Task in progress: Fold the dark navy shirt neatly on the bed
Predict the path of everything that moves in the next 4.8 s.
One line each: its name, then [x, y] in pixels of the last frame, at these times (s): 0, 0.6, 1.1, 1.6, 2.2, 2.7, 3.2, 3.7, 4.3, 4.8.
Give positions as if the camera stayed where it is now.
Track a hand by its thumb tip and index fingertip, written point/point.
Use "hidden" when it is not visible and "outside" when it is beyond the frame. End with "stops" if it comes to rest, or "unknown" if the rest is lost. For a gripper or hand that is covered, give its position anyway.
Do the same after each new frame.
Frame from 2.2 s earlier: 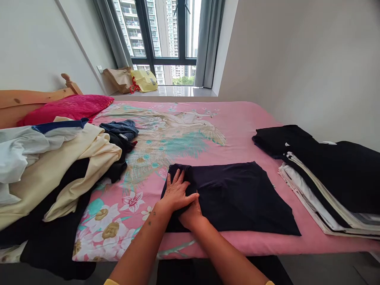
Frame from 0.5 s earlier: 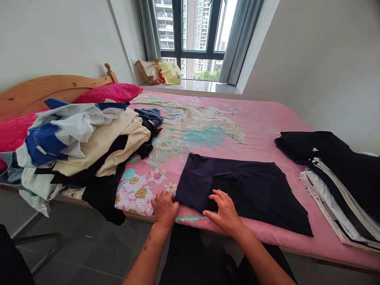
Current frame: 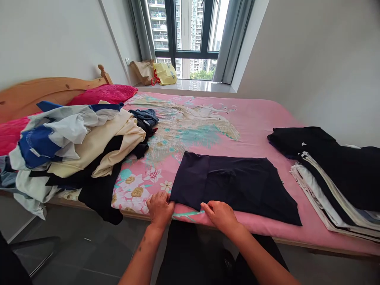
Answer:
dark navy shirt: [234, 185] [234, 187] [233, 186] [234, 186] [234, 183] [229, 183] [220, 182] [216, 182] [218, 181] [221, 179]
left hand: [170, 199]/[169, 201] [170, 200]/[169, 200] [170, 201]/[170, 198] [171, 201]/[171, 198] [186, 207]/[190, 200] [187, 199]/[188, 192] [179, 203]/[174, 189] [176, 199]/[178, 186] [165, 200]/[172, 184] [174, 196]/[180, 181]
right hand: [204, 203]/[209, 213] [199, 200]/[197, 215] [207, 203]/[209, 211] [202, 196]/[205, 204] [214, 175]/[213, 177] [207, 156]/[208, 152] [185, 151]/[188, 155] [181, 155]/[187, 157] [180, 154]/[184, 157] [177, 153]/[179, 149]

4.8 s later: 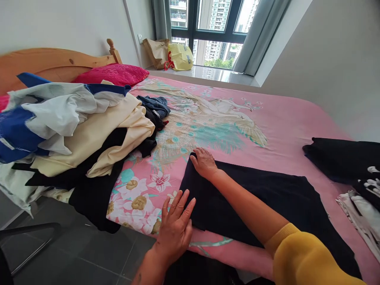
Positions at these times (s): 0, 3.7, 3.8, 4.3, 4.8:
dark navy shirt: [254, 206] [329, 212] [328, 212] [334, 216] [331, 221]
left hand: [186, 218]/[195, 199] [346, 211]/[333, 198] [349, 220]/[332, 200] [352, 253]/[352, 224] [334, 254]/[335, 248]
right hand: [191, 156]/[193, 150] outside/[350, 218] outside/[360, 232] outside [345, 262]/[336, 269]

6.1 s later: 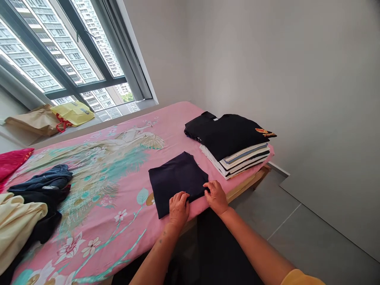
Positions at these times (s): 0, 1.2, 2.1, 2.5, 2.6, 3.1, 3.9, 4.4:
dark navy shirt: [178, 182] [175, 185] [175, 185] [174, 188] [173, 188] [148, 168] [144, 191] [153, 212]
left hand: [186, 201]/[189, 196] [175, 192]/[172, 181] [167, 202]/[155, 190] [161, 212]/[155, 210] [161, 212]/[158, 209] [133, 181]/[136, 174] [124, 227]/[137, 211] [122, 278]/[128, 260]
right hand: [208, 190]/[204, 185] [182, 180]/[184, 171] [165, 174]/[163, 168] [161, 178]/[153, 172] [160, 178]/[154, 175] [152, 148]/[151, 146] [183, 190]/[169, 190] [199, 204]/[192, 200]

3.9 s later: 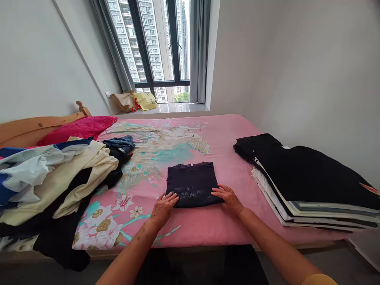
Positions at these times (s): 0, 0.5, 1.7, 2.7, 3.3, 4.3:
dark navy shirt: [192, 185] [196, 209] [191, 211] [188, 211] [189, 208] [190, 208]
left hand: [168, 207]/[180, 199] [159, 252]/[167, 239] [167, 209]/[167, 209] [161, 208]/[162, 202] [165, 197]/[168, 194] [174, 199]/[175, 199]
right hand: [226, 203]/[212, 195] [244, 229]/[235, 219] [173, 199]/[177, 203] [173, 191]/[176, 195] stops

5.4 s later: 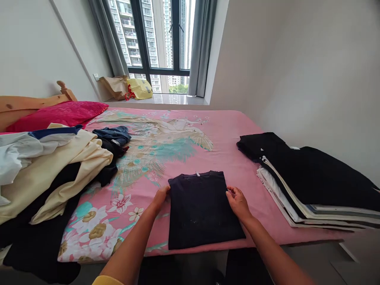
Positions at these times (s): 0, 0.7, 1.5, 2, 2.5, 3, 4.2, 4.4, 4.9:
left hand: [174, 186]/[176, 190] [174, 176]/[171, 180] [176, 175]/[173, 179] [175, 175]/[174, 179] [174, 175]/[174, 179] [171, 176]/[173, 177] [176, 212]/[181, 201] [189, 207]/[184, 193] [183, 187]/[175, 179]
right hand: [227, 192]/[226, 188] [226, 174]/[225, 178] [221, 173]/[220, 174] [205, 173]/[205, 174] [186, 178]/[188, 179] [187, 177]/[186, 175] [187, 190]/[183, 186] [204, 202]/[204, 192] [216, 187]/[219, 180]

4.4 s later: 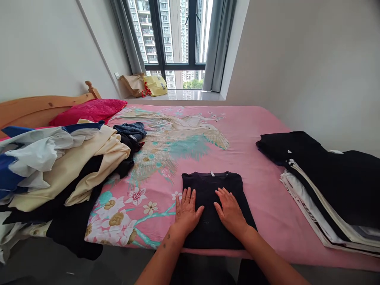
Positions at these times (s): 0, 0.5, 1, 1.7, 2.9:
left hand: [202, 207]/[197, 191] [196, 185]/[188, 176] [186, 174]/[186, 173] [197, 185]/[193, 175] [192, 261]/[192, 236]
right hand: [218, 203]/[217, 192] [232, 188]/[235, 180] [242, 174]/[237, 172] [231, 185]/[236, 175] [262, 261]/[262, 237]

